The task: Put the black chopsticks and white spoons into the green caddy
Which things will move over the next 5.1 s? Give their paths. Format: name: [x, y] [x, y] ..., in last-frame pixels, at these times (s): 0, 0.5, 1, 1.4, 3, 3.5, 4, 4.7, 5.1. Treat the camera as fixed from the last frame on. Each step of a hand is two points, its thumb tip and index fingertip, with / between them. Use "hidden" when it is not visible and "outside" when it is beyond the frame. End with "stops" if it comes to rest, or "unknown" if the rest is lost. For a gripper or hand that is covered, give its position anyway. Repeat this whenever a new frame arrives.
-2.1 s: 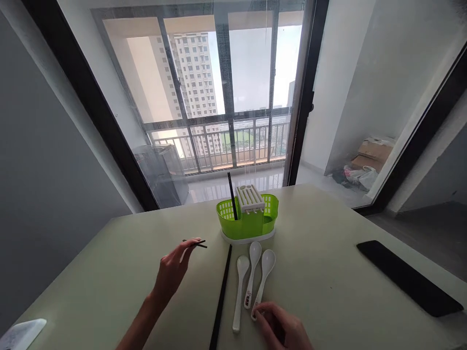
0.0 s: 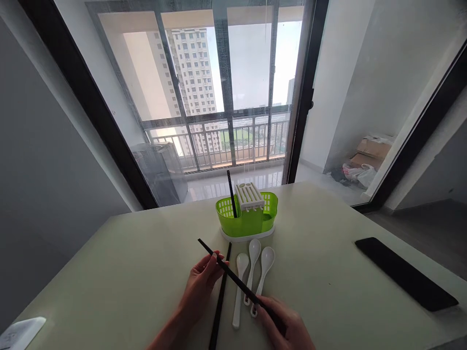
pair of black chopsticks: [239, 283] [239, 283] [239, 283] [240, 284] [228, 193] stops
pair of black chopsticks: [221, 294] [221, 294] [221, 294] [221, 294] [221, 294] [221, 294] [221, 294] [199, 274] [189, 256]
left hand: [215, 257]/[220, 255] [215, 258]/[220, 256] [216, 258]/[221, 256] [217, 257]/[220, 260] [230, 187]/[225, 185] [219, 192]/[213, 192] [214, 245]/[210, 251] [211, 264]/[210, 261] [197, 253]/[200, 255]

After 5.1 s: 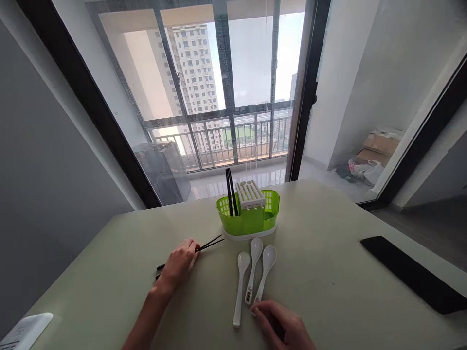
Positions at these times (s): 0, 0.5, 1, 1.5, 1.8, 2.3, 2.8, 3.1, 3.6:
pair of black chopsticks: [190, 255] [208, 239] [233, 261] [240, 267] [241, 270] [241, 271] [241, 271] stops
left hand: [198, 252]/[201, 254] [207, 237]/[206, 231] [228, 250]/[230, 249] [234, 256]/[236, 255] [232, 255]/[236, 256] [231, 257]/[235, 257] [230, 256]/[234, 256] [232, 256]/[235, 257] [225, 249]/[229, 251]
right hand: [256, 313]/[250, 316] [256, 311]/[250, 315] [266, 301]/[258, 297] [263, 306]/[251, 301] [265, 306]/[252, 299] [265, 306]/[253, 300] [266, 307]/[253, 301] [265, 307]/[254, 303] [264, 309]/[256, 305]

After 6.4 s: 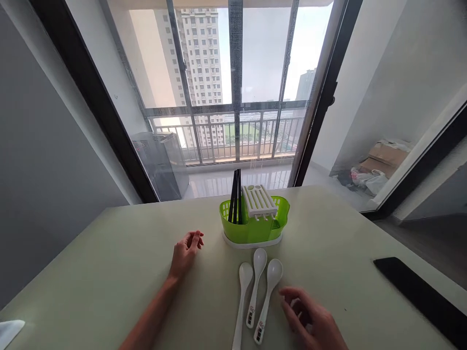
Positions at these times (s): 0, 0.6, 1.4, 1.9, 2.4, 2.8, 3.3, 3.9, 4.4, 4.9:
white spoon with printed handle: [269, 295] [270, 296] [251, 200] [237, 219] [238, 224] [239, 225] [239, 225] [239, 225] [239, 225] hidden
white spoon with printed handle: [256, 283] [256, 283] [256, 283] [256, 283] [256, 283] [256, 283] [256, 283] [256, 273] [220, 197] [220, 219]
left hand: [201, 232]/[204, 238] [205, 236]/[209, 241] [206, 237]/[209, 245] [206, 238]/[209, 247] [207, 239]/[209, 248] [208, 239]/[210, 248] [209, 240]/[211, 249] [209, 241]/[212, 249] [210, 242]/[212, 251] [214, 247]/[214, 254]
right hand: [282, 303]/[278, 301] [271, 264]/[281, 278] [267, 199]/[267, 194] [245, 219]/[237, 220] [248, 222]/[241, 226] [249, 232]/[240, 225] [270, 248]/[269, 251] [262, 239]/[269, 252] [235, 196]/[240, 197] [229, 216]/[229, 225]

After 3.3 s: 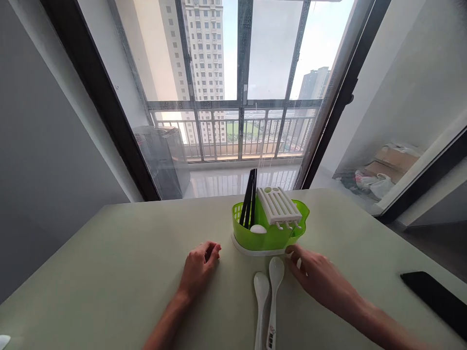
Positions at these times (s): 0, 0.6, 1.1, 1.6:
white spoon with printed handle: [274, 297] [282, 289] [248, 201] [237, 224]
right hand: [290, 257]/[288, 260] [288, 250]/[295, 263] [269, 201]/[272, 201] [249, 221]/[249, 231]

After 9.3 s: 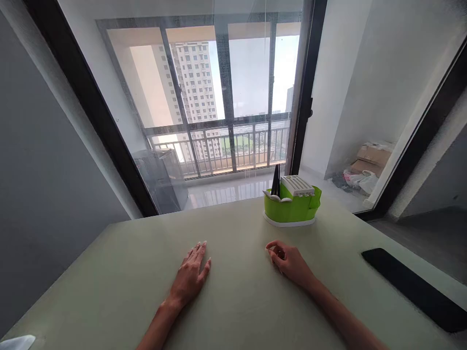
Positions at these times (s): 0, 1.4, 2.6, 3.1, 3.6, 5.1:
right hand: [270, 251]/[266, 251] [268, 255]/[264, 255] [268, 255]/[264, 256] [268, 255]/[264, 255] [268, 255]/[264, 255] [298, 235]/[303, 224]

